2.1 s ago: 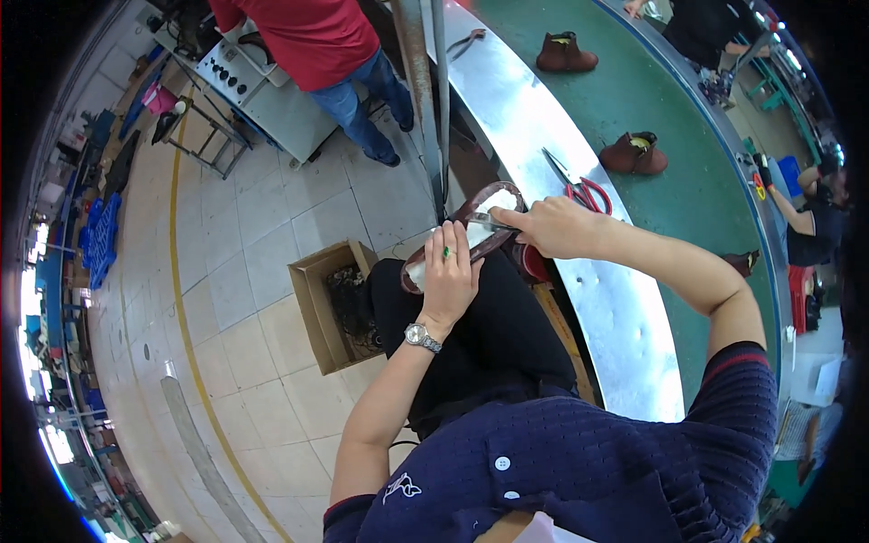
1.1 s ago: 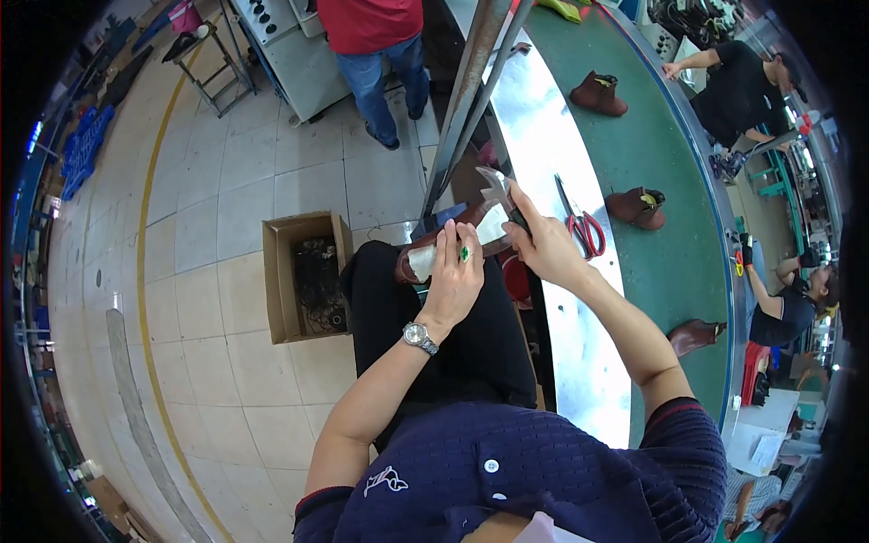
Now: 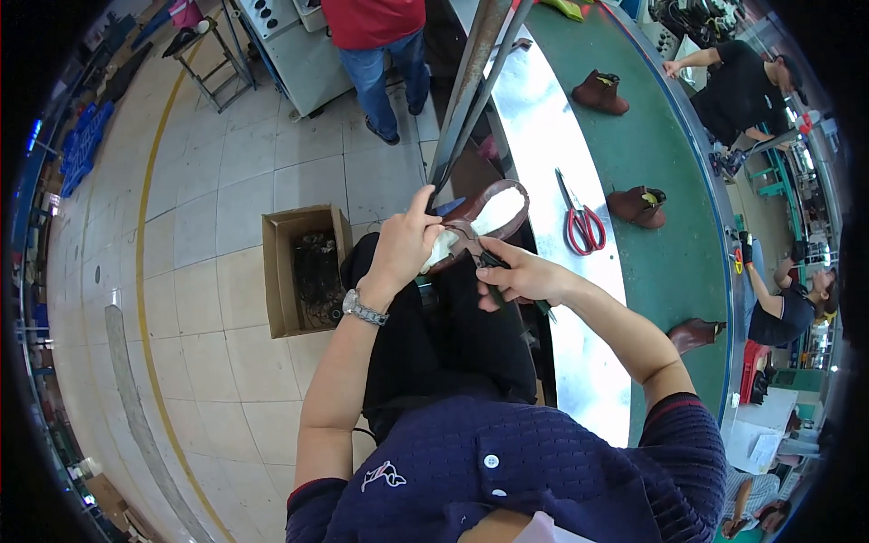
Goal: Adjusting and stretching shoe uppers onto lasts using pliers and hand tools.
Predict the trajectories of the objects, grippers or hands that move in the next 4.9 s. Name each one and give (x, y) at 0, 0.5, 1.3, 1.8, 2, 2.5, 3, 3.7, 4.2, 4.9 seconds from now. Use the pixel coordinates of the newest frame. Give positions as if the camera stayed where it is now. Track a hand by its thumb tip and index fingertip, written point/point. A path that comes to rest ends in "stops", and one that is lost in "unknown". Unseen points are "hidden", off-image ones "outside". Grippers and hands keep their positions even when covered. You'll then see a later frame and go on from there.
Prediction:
brown leather ankle boot on a last: (470, 228) (467, 228) (468, 222) (467, 217) (479, 227) (538, 267) (570, 245) (569, 257) (560, 282) (641, 271)
green-handled lasting pliers: (485, 258) (487, 220) (445, 229) (529, 262) (562, 310) (579, 304) stops
left hand: (440, 229)/(431, 188) (445, 261)/(438, 224) (427, 271)/(418, 229) (464, 249)/(467, 187) (466, 251)/(487, 193) (518, 222)/(550, 242) (531, 233)/(566, 242) (531, 233)/(559, 245) (536, 234)/(565, 268) (699, 281)/(718, 243)
right hand: (478, 274)/(476, 245) (494, 245)/(491, 188) (465, 262)/(454, 206) (520, 296)/(544, 251) (555, 327)/(572, 300) (570, 311)/(583, 287) (597, 246)/(606, 210) (612, 257)/(614, 220) (616, 225)/(595, 206) (631, 303)/(618, 294)

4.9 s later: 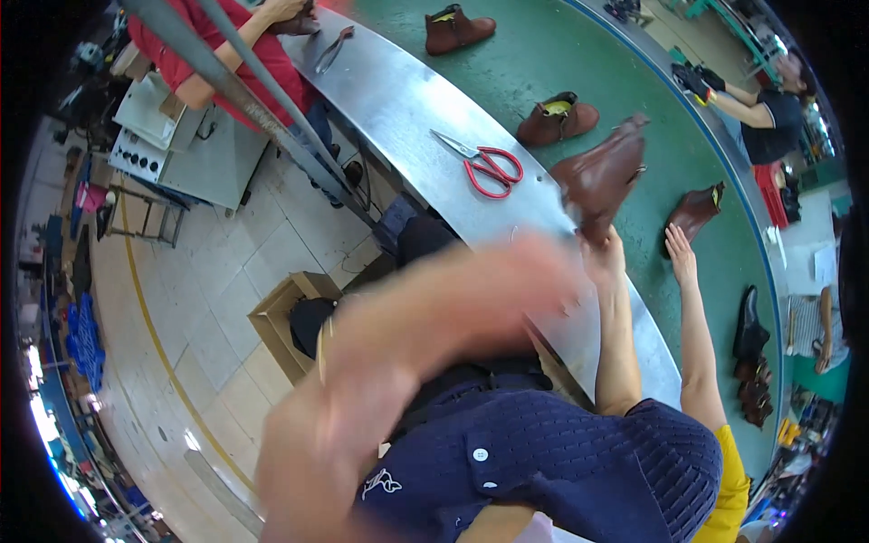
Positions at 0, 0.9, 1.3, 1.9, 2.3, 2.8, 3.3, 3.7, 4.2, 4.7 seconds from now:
brown leather ankle boot on a last: (600, 179) (657, 200) stops
brown leather ankle boot on a last: (555, 122) (562, 121) (544, 179) (400, 331) (414, 342) (410, 362) (407, 362) (387, 353) (375, 349) (390, 332)
left hand: (299, 446)/(416, 297) (181, 501)/(226, 407) (428, 314)/(394, 227) unknown
right hand: (605, 219)/(587, 217) (537, 115)/(553, 107) (577, 121)/(580, 142) (360, 276)/(383, 290) (454, 395)/(422, 317) (435, 366)/(433, 352) (436, 367)/(437, 351) (394, 361)/(411, 337) (396, 413)/(356, 354) (401, 385)/(378, 317)

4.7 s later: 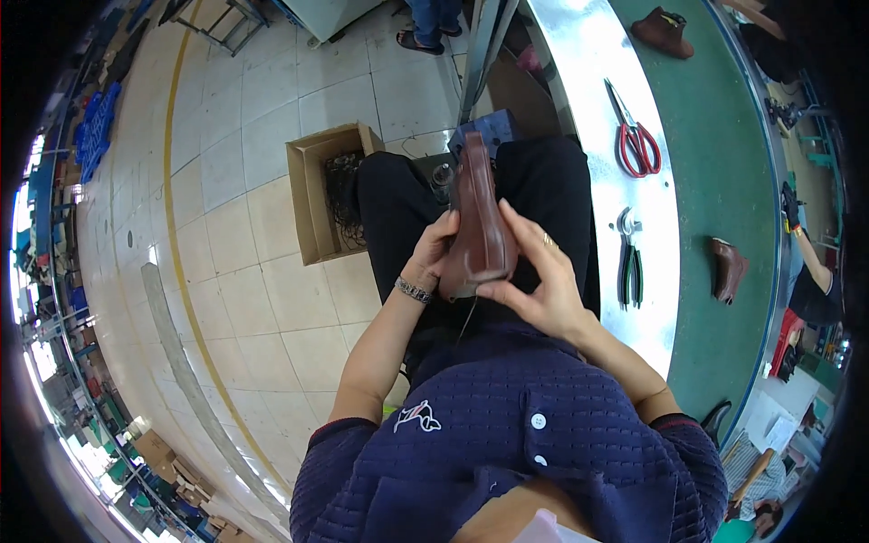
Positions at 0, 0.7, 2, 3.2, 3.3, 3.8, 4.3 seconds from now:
brown leather ankle boot on a last: (478, 228) (462, 243) (453, 218) (459, 218) (459, 216) (459, 215) (455, 223)
green-handled lasting pliers: (629, 254) (630, 244) (477, 187) (479, 189) (482, 183) (451, 156) (432, 134)
left hand: (451, 216)/(478, 196) (429, 216)/(481, 217) (432, 169)/(435, 140) (444, 159)/(448, 151) (445, 159)/(446, 150) (441, 166)/(441, 147) (432, 171)/(434, 153)
right hand: (482, 293)/(503, 204) (621, 260)/(640, 243) (487, 205)/(479, 175) (499, 220)/(489, 172) (508, 221)/(491, 169) (481, 195)/(466, 133) (470, 183)/(449, 108)

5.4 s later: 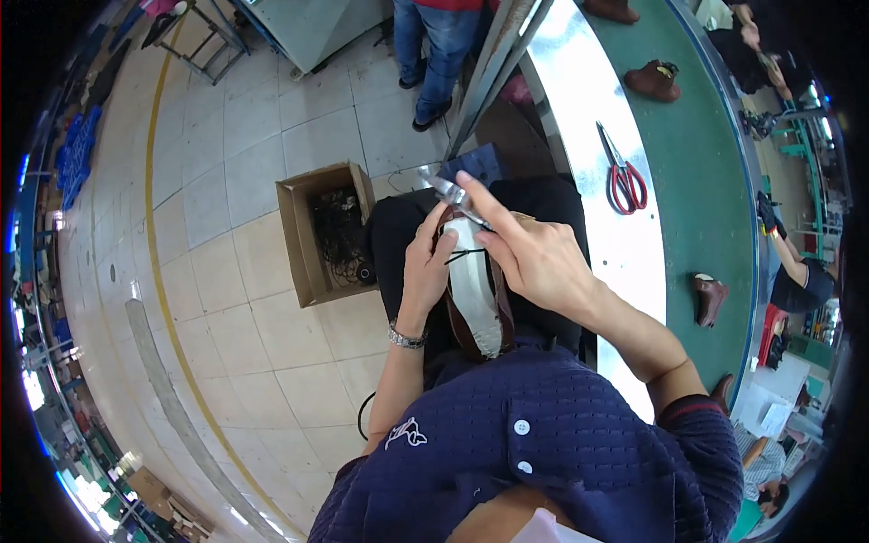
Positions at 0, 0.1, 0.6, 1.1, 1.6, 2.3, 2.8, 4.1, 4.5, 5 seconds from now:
brown leather ankle boot on a last: (475, 278) (477, 280) (471, 277) (472, 257) (428, 273) (442, 291) (457, 317) (409, 243) (411, 275) (463, 273)
green-handled lasting pliers: (468, 208) (461, 211) (470, 216) (546, 258) (503, 270) (488, 258) (513, 301) (615, 268) stops
left hand: (452, 233)/(446, 203) (453, 229)/(449, 197) (463, 277)/(441, 241) (489, 314)/(430, 222) (448, 317)/(376, 231) (461, 284)/(404, 216) (499, 351)/(374, 257) (427, 294)/(381, 232) (411, 289)/(400, 262) (472, 251)/(454, 239)
right hand: (487, 237)/(470, 177) (479, 239)/(461, 189) (496, 237)/(465, 192) (498, 336)/(508, 254) (471, 354)/(466, 278) (472, 348)/(471, 273) (490, 382)/(490, 318) (606, 280)/(631, 252) (631, 228)/(642, 215) (616, 192)/(623, 181)

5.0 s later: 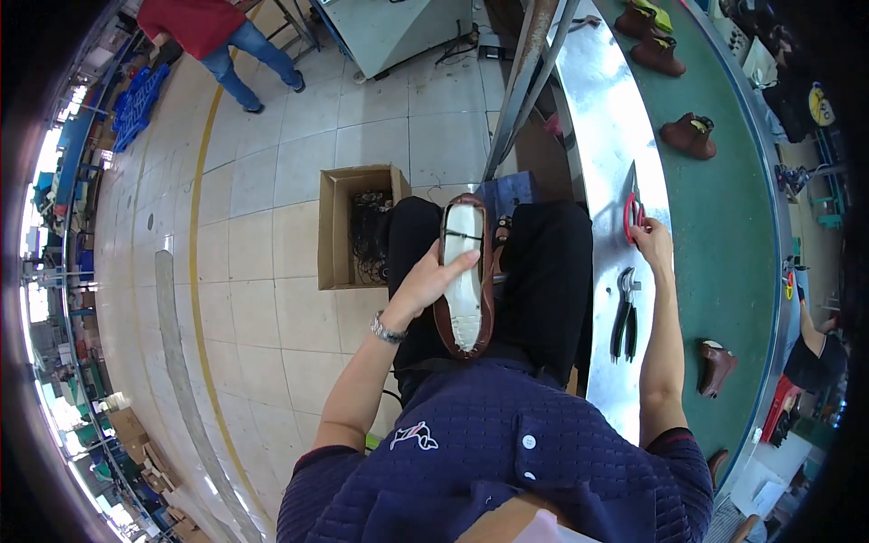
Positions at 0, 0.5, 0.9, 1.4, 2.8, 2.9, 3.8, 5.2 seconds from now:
brown leather ankle boot on a last: (464, 276) (471, 273) (469, 271) (468, 271) (532, 200) (532, 201) (522, 214) (518, 207)
green-handled lasting pliers: (625, 311) (625, 311) (625, 311) (625, 311) (611, 280) (601, 259) (564, 231) (580, 182)
red-handled scissors: (634, 208) (506, 314) (500, 310) (639, 210) stops
left hand: (474, 253)/(463, 244) (453, 271)/(445, 252) (458, 268)/(440, 240) (447, 242)/(444, 237) (542, 180)/(532, 176) (545, 171)/(529, 172) (525, 241)/(533, 191) (538, 235)/(536, 195)
right hand: (635, 231)/(645, 221) (538, 347)/(508, 350) (487, 329)/(498, 349) (634, 224)/(646, 219) (601, 291)/(601, 268) (594, 274)/(602, 238) (560, 259)/(570, 220) (576, 210)/(587, 168)

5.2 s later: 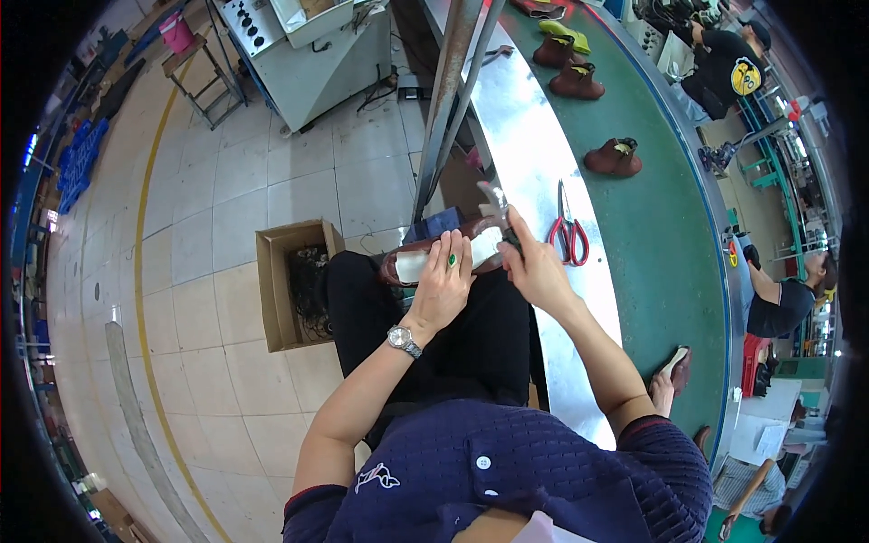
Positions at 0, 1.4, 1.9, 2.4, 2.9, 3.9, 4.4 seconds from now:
brown leather ankle boot on a last: (448, 254) (447, 249) (447, 252) (440, 279) (401, 321) (407, 321) (400, 323)
green-handled lasting pliers: (504, 221) (457, 234) (439, 239) (486, 244) (416, 332) (371, 278) (383, 283)
left hand: (471, 277)/(464, 239) (437, 273)/(434, 243) (413, 283)/(405, 244) (428, 309)/(390, 250) (378, 336)/(372, 327) (397, 296)/(394, 267) (396, 307)/(387, 266)
right hand: (504, 247)/(510, 204) (469, 263)/(468, 212) (449, 267)/(446, 213) (496, 262)/(489, 226) (446, 349)/(413, 307) (408, 284)/(363, 251) (412, 298)/(370, 266)

